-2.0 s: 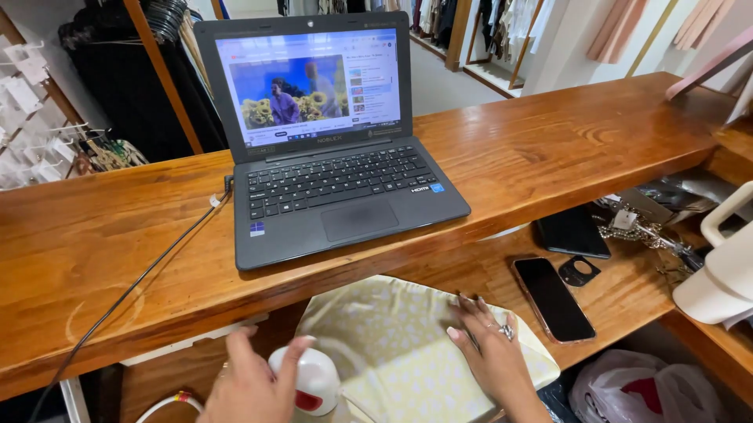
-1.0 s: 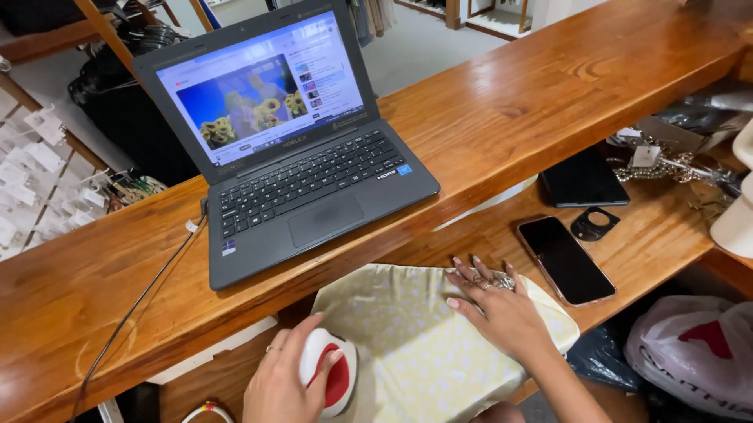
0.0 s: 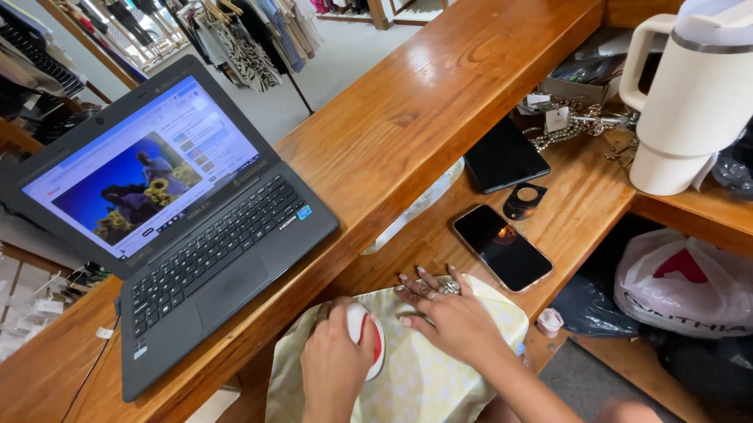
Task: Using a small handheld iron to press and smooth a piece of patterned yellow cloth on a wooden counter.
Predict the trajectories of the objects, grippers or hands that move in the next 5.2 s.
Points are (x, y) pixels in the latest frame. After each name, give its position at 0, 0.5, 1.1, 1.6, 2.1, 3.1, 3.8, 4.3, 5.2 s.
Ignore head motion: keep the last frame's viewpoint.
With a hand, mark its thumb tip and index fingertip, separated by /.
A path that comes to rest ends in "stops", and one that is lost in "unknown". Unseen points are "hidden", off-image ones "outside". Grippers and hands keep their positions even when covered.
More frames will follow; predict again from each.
small white and red iron: (364, 338) (360, 326) (361, 326) (360, 325) (359, 325) (459, 284) (490, 287) (502, 281) (471, 276)
smartphone in a pinkish case: (501, 248) (501, 248) (500, 246) (503, 230) (508, 226) stops
left hand: (371, 319)/(353, 305) (363, 306)/(345, 294) (366, 307)/(352, 298) (365, 307)/(352, 298) (366, 306)/(354, 297) (474, 269)/(457, 257) (504, 279)/(491, 262) (518, 275)/(502, 261) (478, 268)/(463, 249)
right hand: (401, 321)/(398, 296) (444, 355)/(445, 333) (516, 299)/(511, 279) (544, 269)/(559, 252) (496, 308)/(497, 278) (496, 333)/(502, 271) (496, 336)/(505, 271) (495, 334)/(506, 272) (497, 333)/(501, 275)

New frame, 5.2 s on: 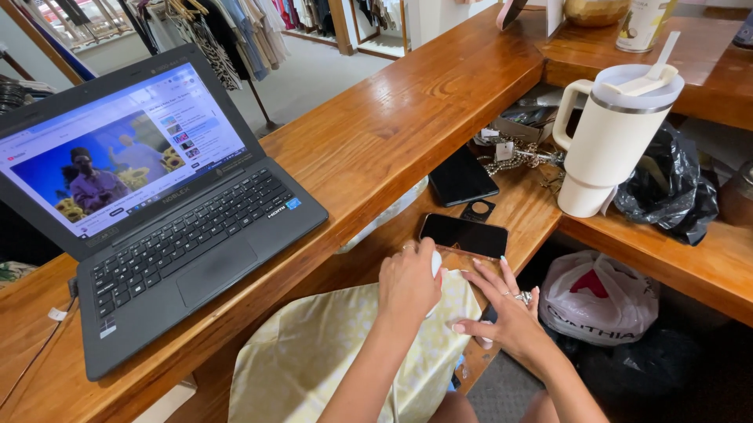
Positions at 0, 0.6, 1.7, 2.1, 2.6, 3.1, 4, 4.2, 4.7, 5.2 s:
small white and red iron: (433, 277) (413, 287) (411, 287) (432, 287) (445, 283) (455, 284) (449, 275) (452, 285) (440, 276) (450, 283)
left hand: (440, 271)/(428, 253) (421, 276)/(411, 265) (422, 275)/(411, 265) (445, 278)/(435, 264) (458, 277)/(452, 260) (469, 277)/(461, 260) (458, 273)/(451, 254) (460, 286)/(456, 262) (447, 273)/(441, 253) (457, 283)/(456, 259)

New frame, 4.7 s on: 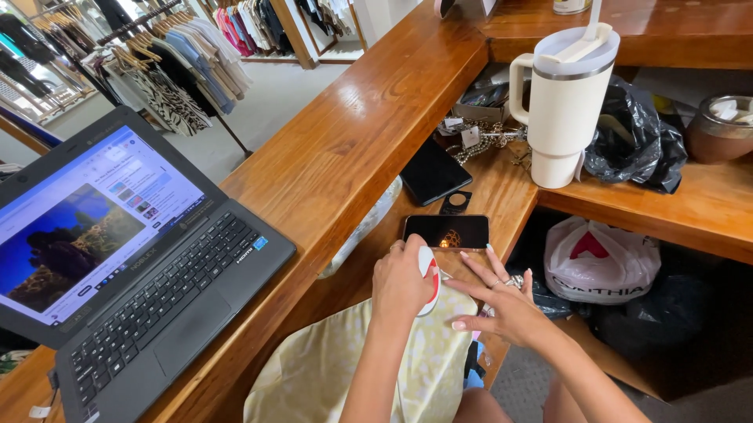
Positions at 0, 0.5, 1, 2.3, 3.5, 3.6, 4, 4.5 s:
small white and red iron: (426, 276) (437, 281) (441, 278) (438, 292) (438, 273) (438, 272) (424, 282) (391, 303)
left hand: (432, 272)/(422, 253) (444, 279)/(437, 256) (447, 277)/(441, 255) (443, 289)/(435, 267) (443, 270)/(437, 251) (443, 268)/(435, 249) (431, 278)/(422, 258) (396, 298)/(387, 278)

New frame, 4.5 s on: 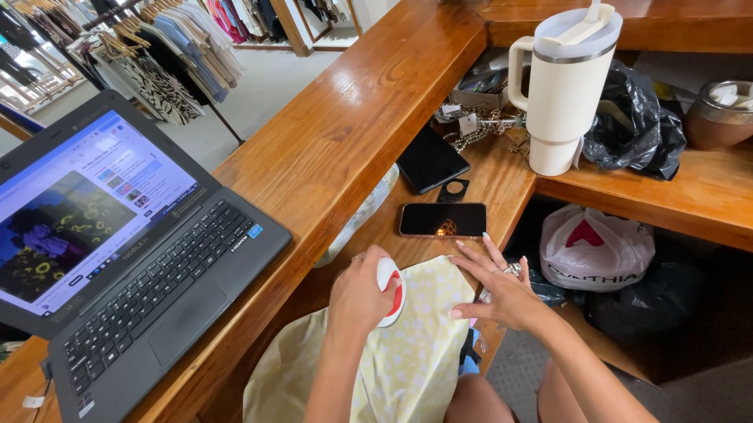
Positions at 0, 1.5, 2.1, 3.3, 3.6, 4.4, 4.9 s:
small white and red iron: (388, 289) (443, 280) (438, 273) (431, 292) (444, 290) (412, 274) (398, 303)
left hand: (393, 284)/(384, 264) (452, 278)/(451, 254) (447, 270)/(440, 248) (438, 292)/(434, 268) (451, 290)/(447, 266) (420, 270)/(412, 250) (406, 299)/(399, 276)

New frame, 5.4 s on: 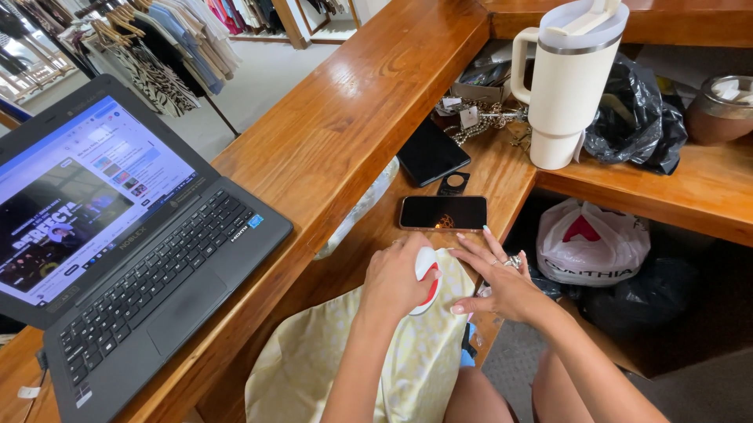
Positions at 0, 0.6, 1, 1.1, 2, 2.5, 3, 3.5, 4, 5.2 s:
small white and red iron: (425, 277) (432, 254) (420, 269) (424, 275) (446, 273) (447, 273) (442, 264) (448, 261) (449, 252) (434, 256)
left hand: (435, 275)/(427, 252) (440, 253)/(430, 234) (429, 265)/(419, 246) (432, 271)/(422, 252) (455, 271)/(448, 250) (455, 271)/(446, 248) (449, 263)/(440, 242) (455, 257)/(443, 237) (457, 248)/(443, 234) (452, 233)/(429, 236)

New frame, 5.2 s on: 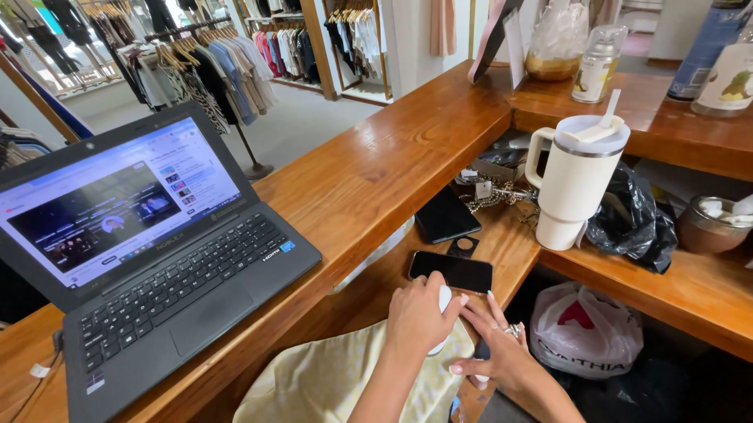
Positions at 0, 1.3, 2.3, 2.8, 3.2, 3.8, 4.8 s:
small white and red iron: (441, 315) (411, 334) (382, 334) (373, 344) (365, 344) (350, 361) (347, 353)
left hand: (462, 295)/(439, 295) (375, 404)/(348, 363) (339, 402)/(315, 362) (344, 406)/(322, 364) (342, 406)/(322, 367) (343, 405)/(322, 368) (348, 391)/(344, 371)
right hand: (447, 369)/(455, 306) (385, 322)/(406, 302) (363, 317)/(385, 313) (353, 333)/(371, 322) (348, 333)/(364, 325) (333, 352)/(346, 340) (332, 345)/(352, 334)

